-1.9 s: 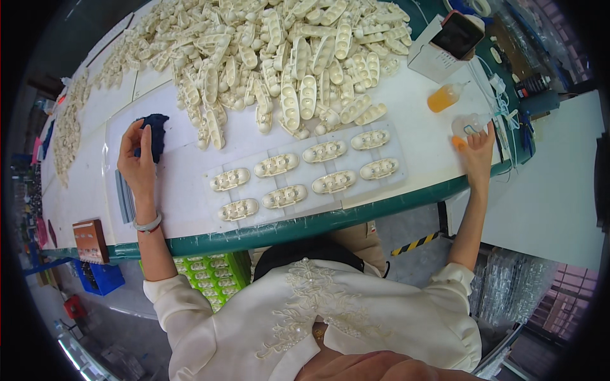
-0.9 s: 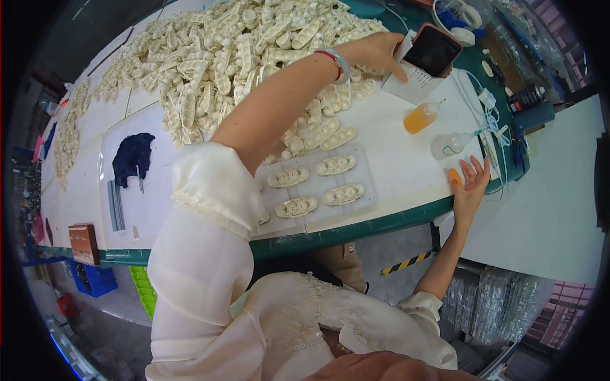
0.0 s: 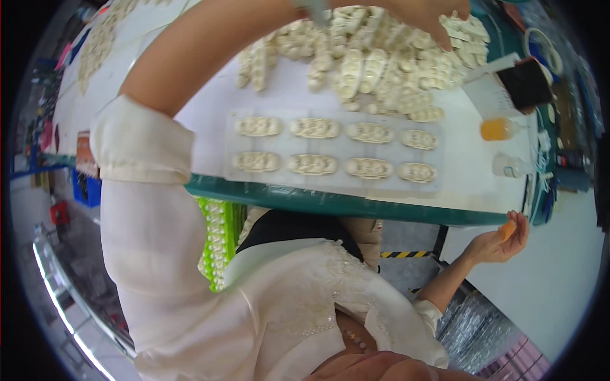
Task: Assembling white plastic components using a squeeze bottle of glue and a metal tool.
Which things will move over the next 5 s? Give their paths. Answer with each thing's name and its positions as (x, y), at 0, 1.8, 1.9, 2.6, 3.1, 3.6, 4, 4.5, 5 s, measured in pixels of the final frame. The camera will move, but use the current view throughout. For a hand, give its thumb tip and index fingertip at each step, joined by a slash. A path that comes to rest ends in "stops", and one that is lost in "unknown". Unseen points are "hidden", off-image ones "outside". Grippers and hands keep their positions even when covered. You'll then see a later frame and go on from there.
long thin gray rod: hidden (149, 88) (149, 88) (163, 87) (177, 89) (208, 102) (236, 63) (399, 62) (363, 55)
short gray rod piece: hidden hidden hidden (174, 83) (169, 71) (177, 140) hidden hidden hidden
left hand: (443, 44)/(441, 11) (147, 97)/(149, 89) (148, 95)/(150, 87) (160, 78)/(166, 79) (173, 97)/(188, 90) (178, 83)/(187, 77) (235, 113)/(246, 88) (405, 83)/(404, 88) (396, 105)/(397, 99)
right hand: (510, 221)/(524, 221) (171, 96)/(152, 93) (171, 100)/(151, 98) (200, 90)/(196, 91) (192, 60)/(188, 55) (219, 123)/(207, 116) outside (450, 138)/(450, 110) (409, 126)/(394, 109)

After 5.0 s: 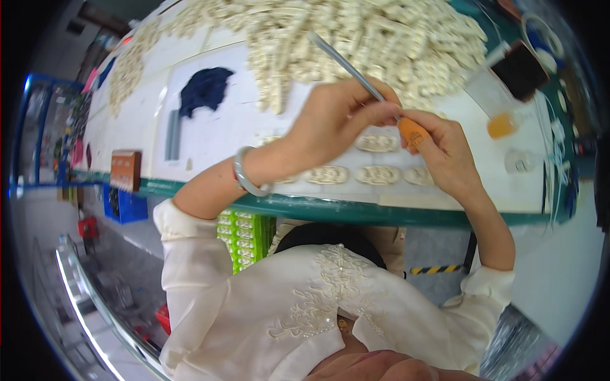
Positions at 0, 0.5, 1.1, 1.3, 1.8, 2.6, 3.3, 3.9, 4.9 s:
long thin gray rod: (355, 73) (179, 201) (175, 170) (182, 161) (304, 74) (418, 104) (429, 121) hidden hidden
left hand: (389, 114)/(392, 108) (195, 170)/(187, 165) (183, 161)/(193, 152) (188, 155)/(201, 150) (342, 121)/(348, 114) (422, 137)/(423, 129) (428, 139)/(428, 133) (425, 131)/(421, 119) (404, 92)/(402, 83)
right hand: (408, 132)/(394, 119) (213, 125)/(215, 129) (234, 101)/(223, 103) (249, 93)/(238, 89) (444, 136)/(439, 110) (429, 160)/(429, 138) (440, 143)/(431, 138) (437, 136)/(432, 136) (425, 133)/(421, 137)

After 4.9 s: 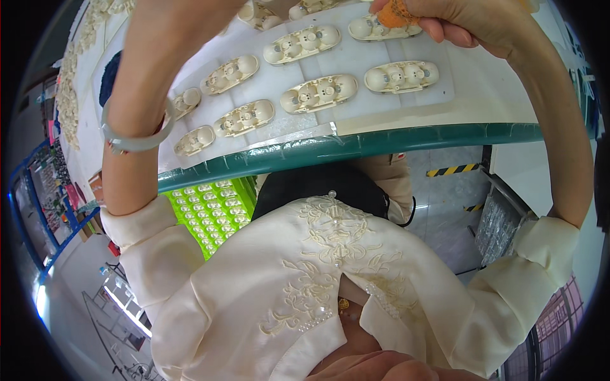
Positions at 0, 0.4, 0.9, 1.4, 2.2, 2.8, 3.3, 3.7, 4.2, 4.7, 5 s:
long thin gray rod: hidden (288, 10) (295, 8) (296, 14) (296, 9) (269, 14) (269, 14) (275, 17) (267, 21) (206, 46) (211, 42)
left hand: outside (302, 23)/(295, 19) (314, 20)/(308, 14) (312, 26)/(302, 18) (301, 32)/(293, 16) (284, 29)/(281, 20) (285, 26)/(282, 17) (288, 42)/(283, 31) (281, 41)/(278, 29) (225, 55)/(220, 41) (227, 58)/(223, 51)
right hand: (390, 11)/(386, 19) (402, 13)/(390, 14) (405, 15)/(395, 15) (407, 14)/(393, 14) (331, 24)/(333, 34) (331, 28)/(339, 32) (328, 29)/(341, 33) (329, 26)/(337, 34) (312, 31)/(314, 38) (336, 20)/(331, 25) (338, 21)/(332, 23)

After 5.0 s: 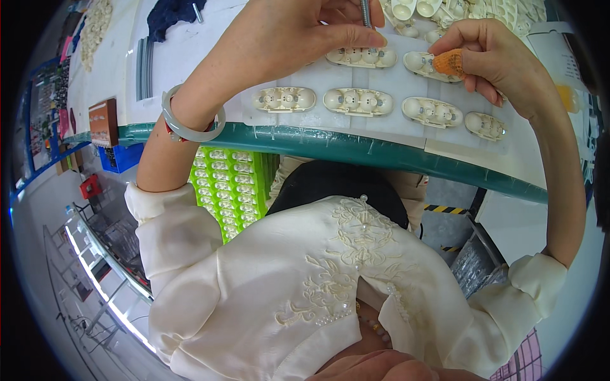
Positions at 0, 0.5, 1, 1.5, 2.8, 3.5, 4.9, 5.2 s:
long thin gray rod: (366, 13) (367, 21) (365, 21) (332, 15) (342, 24) (290, 25) hidden (253, 32)
left hand: (375, 38)/(372, 29) (378, 49)/(369, 37) (375, 47)/(371, 35) (351, 37)/(346, 22) (356, 49)/(349, 33) (302, 39)/(300, 25) (249, 11)/(240, 2) (264, 45)/(261, 34)
right hand: (451, 57)/(439, 55) (452, 58)/(438, 53) (390, 49)/(392, 58) (385, 47)/(390, 53) (371, 38)/(371, 48) (370, 36)/(372, 43) (300, 38)/(312, 49) (307, 36)/(319, 46)

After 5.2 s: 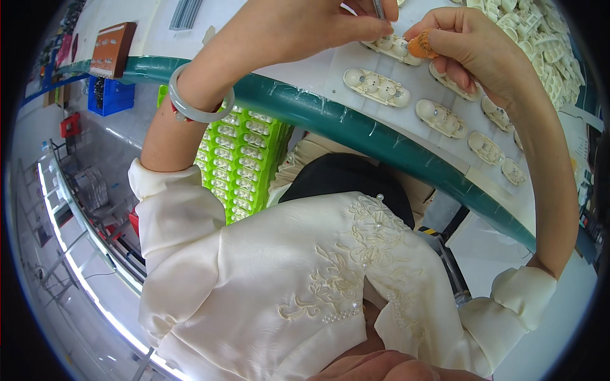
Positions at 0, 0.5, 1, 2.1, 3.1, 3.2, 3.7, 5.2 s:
long thin gray rod: (378, 10) (374, 13) hidden (524, 130) (532, 152) (531, 153) (530, 136) (511, 95)
left hand: (384, 28)/(384, 16) (376, 32)/(379, 23) outside (513, 168)/(516, 158) (517, 170)/(528, 164) (516, 169)/(527, 163) (518, 157)/(529, 144) (496, 135)/(506, 126)
right hand: (415, 39)/(419, 53) (402, 34)/(402, 46) (391, 26)/(396, 40) (514, 188)/(517, 165) (524, 175)/(512, 162) (522, 172)/(510, 160) (520, 168)/(513, 172) (509, 163)/(502, 162)

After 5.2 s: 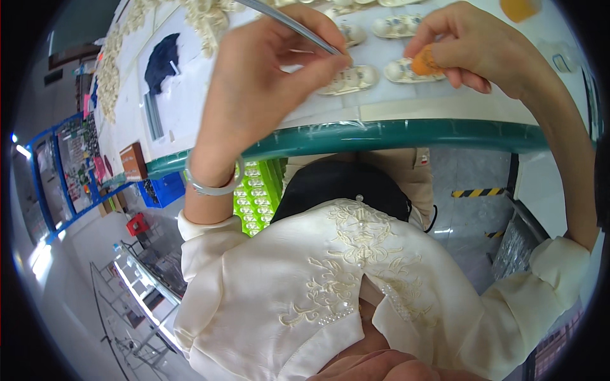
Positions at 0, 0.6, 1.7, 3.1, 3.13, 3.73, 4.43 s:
long thin gray rod: (291, 24) (315, 33) (328, 38) (353, 33) (354, 33) (338, 33) (300, 28)
left hand: (332, 61)/(329, 44) (343, 74)/(340, 55) (341, 75)/(342, 65) (354, 74)/(350, 58) (355, 75)/(351, 61) (345, 76)/(346, 66) (323, 61)/(324, 48)
right hand: (416, 65)/(425, 70) (439, 58)/(424, 57) (430, 55)/(418, 50) (454, 50)/(433, 54) (454, 50)/(432, 53) (445, 55)/(423, 54) (359, 64)/(369, 76)

